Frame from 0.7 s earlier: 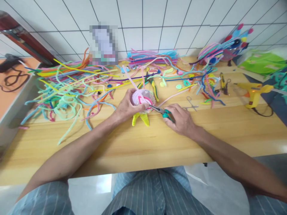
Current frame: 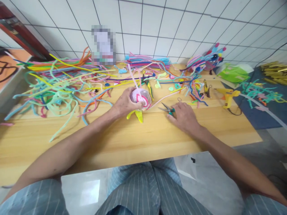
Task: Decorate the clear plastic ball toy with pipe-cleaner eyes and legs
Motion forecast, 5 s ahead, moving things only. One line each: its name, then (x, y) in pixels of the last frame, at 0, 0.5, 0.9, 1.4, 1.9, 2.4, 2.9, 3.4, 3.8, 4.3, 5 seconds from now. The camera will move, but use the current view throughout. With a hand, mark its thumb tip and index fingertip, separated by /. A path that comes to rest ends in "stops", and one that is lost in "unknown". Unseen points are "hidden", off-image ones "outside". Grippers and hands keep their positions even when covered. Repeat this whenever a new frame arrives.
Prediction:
clear plastic ball toy with yellow ears and pink eyes: (140, 100) (143, 102) (149, 102) (151, 103) (153, 102) (155, 103) (156, 103) (158, 103) stops
teal-handled pliers: (170, 110) (174, 116) stops
light pink pipe cleaner: (133, 78) (149, 87) (166, 95) (172, 101) (172, 103) (159, 101) (161, 101) (168, 103) (172, 103) stops
left hand: (143, 104)/(138, 92) (139, 109)/(144, 93) (144, 103)/(144, 91) (146, 103)/(137, 98) (145, 101)/(144, 92) (151, 101)/(155, 95) (154, 102)/(157, 96) (155, 102)/(159, 96) (157, 102)/(161, 98) (157, 103)/(161, 98) (154, 101)/(161, 97)
right hand: (168, 114)/(170, 109) (145, 108)/(144, 91) (153, 106)/(154, 96) (157, 107)/(159, 98) (163, 118)/(165, 117) (162, 105)/(157, 104) (165, 105)/(157, 105) (165, 103)/(159, 105) (168, 103)/(163, 106) stops

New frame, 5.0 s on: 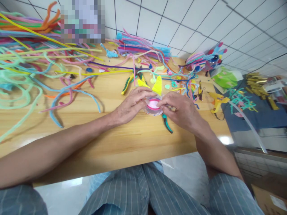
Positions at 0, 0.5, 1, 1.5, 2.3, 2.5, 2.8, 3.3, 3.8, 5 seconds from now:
light pink pipe cleaner: (169, 107) (169, 107) (168, 107) (169, 107) (169, 109) (169, 109) (170, 108) (177, 103) (175, 100) (178, 98)
left hand: (149, 102)/(157, 97) (150, 102)/(155, 97) (152, 105)/(154, 98) (155, 106)/(155, 98) (155, 107)/(155, 99) (153, 107)/(154, 98) (154, 107)/(152, 96) (152, 107)/(148, 89) (153, 107)/(145, 92) unknown
right hand: (163, 105)/(156, 108) (162, 105)/(156, 108) (163, 105)/(157, 108) (163, 107)/(161, 107) (164, 109)/(160, 102) (164, 108)/(159, 101) (168, 113)/(166, 108) (163, 124)/(170, 109) (169, 124)/(171, 114) (164, 122)/(169, 109)

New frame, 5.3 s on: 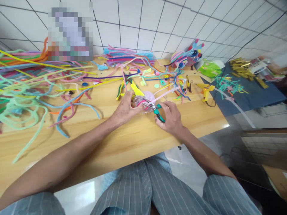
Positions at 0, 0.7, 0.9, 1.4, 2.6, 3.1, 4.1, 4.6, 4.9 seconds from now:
teal-handled pliers: (157, 111) (155, 109) (155, 110) (155, 111) (158, 110) (170, 106) (175, 108) stops
light pink pipe cleaner: (166, 94) (157, 86) (155, 87) (151, 91) (168, 93) (146, 112) stops
left hand: (145, 106)/(139, 96) (145, 106)/(139, 98) (146, 106)/(139, 98) (146, 106)/(140, 98) (147, 106)/(140, 97) (147, 106)/(139, 97) (146, 106)/(138, 89) (146, 109)/(138, 105) (145, 106)/(134, 98)
right hand: (157, 115)/(158, 103) (154, 115)/(157, 102) (154, 115)/(157, 103) (154, 116)/(154, 107) (157, 117)/(156, 106) (167, 111)/(170, 102) (149, 103)/(153, 96) (154, 101)/(156, 93) (151, 105)/(156, 91)

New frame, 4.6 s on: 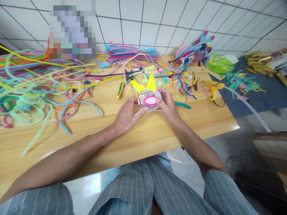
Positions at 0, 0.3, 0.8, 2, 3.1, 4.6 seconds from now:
clear plastic ball toy with yellow ears and pink eyes: (150, 99) (145, 96) (145, 96) (140, 95) (140, 96) (140, 98)
left hand: (147, 108)/(139, 104) (144, 105)/(134, 96) (142, 104)/(136, 89) (138, 99)/(131, 93) (140, 100)/(131, 93) (135, 97)/(130, 95)
right hand: (155, 99)/(157, 91) (151, 104)/(157, 89) (149, 106)/(159, 88) (145, 98)/(149, 89) stops

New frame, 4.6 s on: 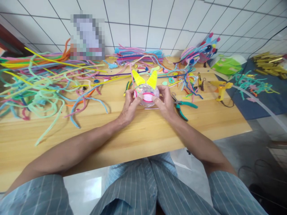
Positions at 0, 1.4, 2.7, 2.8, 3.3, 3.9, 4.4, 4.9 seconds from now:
clear plastic ball toy with yellow ears and pink eyes: (146, 95) (150, 101) stops
teal-handled pliers: (180, 106) (180, 106) (180, 106) (180, 106) (180, 106) (186, 108) (179, 108) (176, 105)
left hand: (142, 94)/(137, 93) (149, 111)/(151, 102) (148, 111)/(154, 99) (148, 111)/(153, 100) (146, 108)/(150, 96) (147, 112)/(151, 98) (149, 114)/(153, 101) (148, 111)/(150, 98)
right hand: (151, 96)/(155, 89) (153, 96)/(153, 93) (152, 96)/(151, 92) (152, 94)/(151, 92) (174, 106)/(177, 95) (184, 113)/(186, 105) (176, 117)/(175, 110) (175, 113)/(174, 102)

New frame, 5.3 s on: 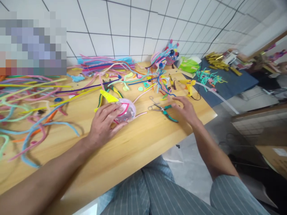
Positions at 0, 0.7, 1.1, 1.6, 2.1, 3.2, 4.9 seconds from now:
left hand: (127, 121)/(125, 109) (128, 123)/(125, 110) (126, 120)/(122, 108) (127, 121)/(123, 109) (128, 123)/(126, 109) (129, 124)/(129, 113) (128, 124)/(126, 112)
right hand: (171, 105)/(170, 101) (130, 108)/(123, 107) (152, 100)/(150, 98) (162, 101)/(161, 99) (130, 110)/(124, 107) (131, 109)/(132, 111) (154, 97)/(156, 96)

